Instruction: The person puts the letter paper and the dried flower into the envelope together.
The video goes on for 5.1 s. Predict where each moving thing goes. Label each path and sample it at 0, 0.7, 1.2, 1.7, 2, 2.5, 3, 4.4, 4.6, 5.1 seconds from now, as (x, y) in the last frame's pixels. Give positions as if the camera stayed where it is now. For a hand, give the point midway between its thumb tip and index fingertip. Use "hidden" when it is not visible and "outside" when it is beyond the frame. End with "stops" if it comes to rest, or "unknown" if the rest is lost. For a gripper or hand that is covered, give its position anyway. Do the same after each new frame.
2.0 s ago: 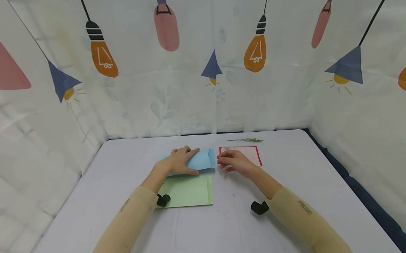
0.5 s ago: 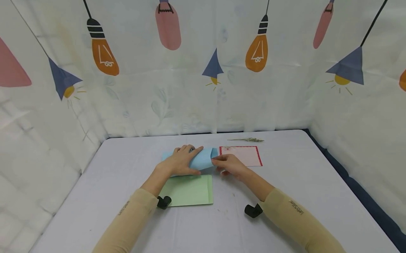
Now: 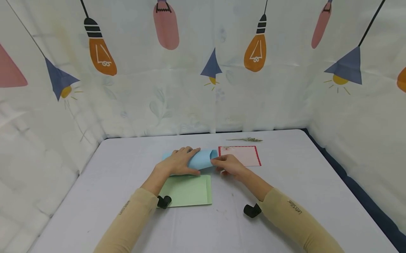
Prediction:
right hand: (206, 162) (220, 160) (236, 152) (250, 150) (252, 152) (248, 154) (247, 153) (249, 149) (250, 149) (249, 144)

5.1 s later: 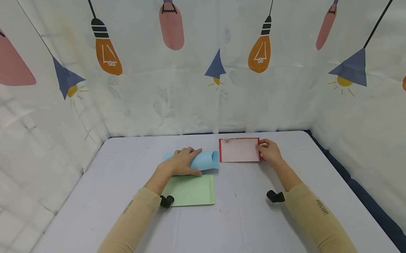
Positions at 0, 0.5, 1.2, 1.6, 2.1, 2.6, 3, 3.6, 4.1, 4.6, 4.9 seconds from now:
pink letter paper with red border: (240, 150) (241, 150) (242, 151) (243, 150) (240, 151) (238, 153) (236, 155) (235, 156) (235, 156) (233, 157) (229, 157)
right hand: (252, 145) (253, 145) (254, 147) (257, 147) (254, 148) (252, 150) (250, 151) (249, 152) (248, 152) (246, 153) (242, 154)

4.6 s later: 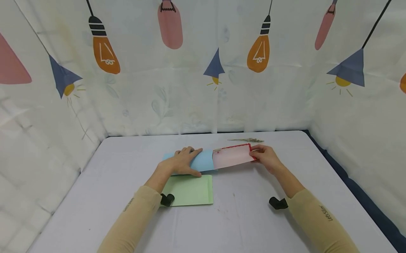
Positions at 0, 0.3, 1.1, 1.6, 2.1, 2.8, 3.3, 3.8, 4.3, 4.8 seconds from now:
pink letter paper with red border: (232, 157) (227, 157) (221, 157) (217, 158) (220, 157) (220, 158) (219, 158) hidden hidden hidden
right hand: (244, 153) (241, 153) (234, 153) (228, 155) (224, 155) (220, 154) (217, 154) (214, 153) (222, 150) (239, 143)

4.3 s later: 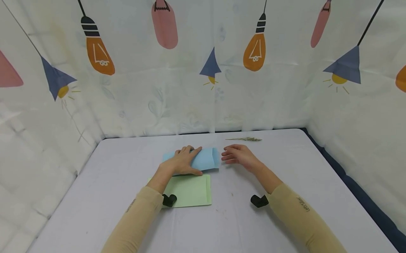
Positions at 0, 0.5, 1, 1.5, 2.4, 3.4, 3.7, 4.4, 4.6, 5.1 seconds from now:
dried flower sprig: (246, 139) (246, 139) (246, 139) (246, 139) (244, 137) (240, 140) (238, 143) (235, 148) (235, 149) (231, 151)
right hand: (220, 150) (236, 142) (249, 136) (256, 138) (252, 141) (251, 144) (248, 145) (245, 150) (245, 151) (243, 152)

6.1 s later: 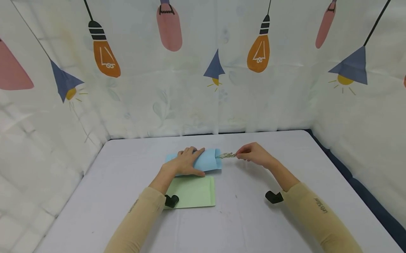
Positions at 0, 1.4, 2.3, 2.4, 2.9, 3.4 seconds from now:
right hand: (231, 157) (214, 160) (211, 158) (212, 157) (211, 157) (219, 157)

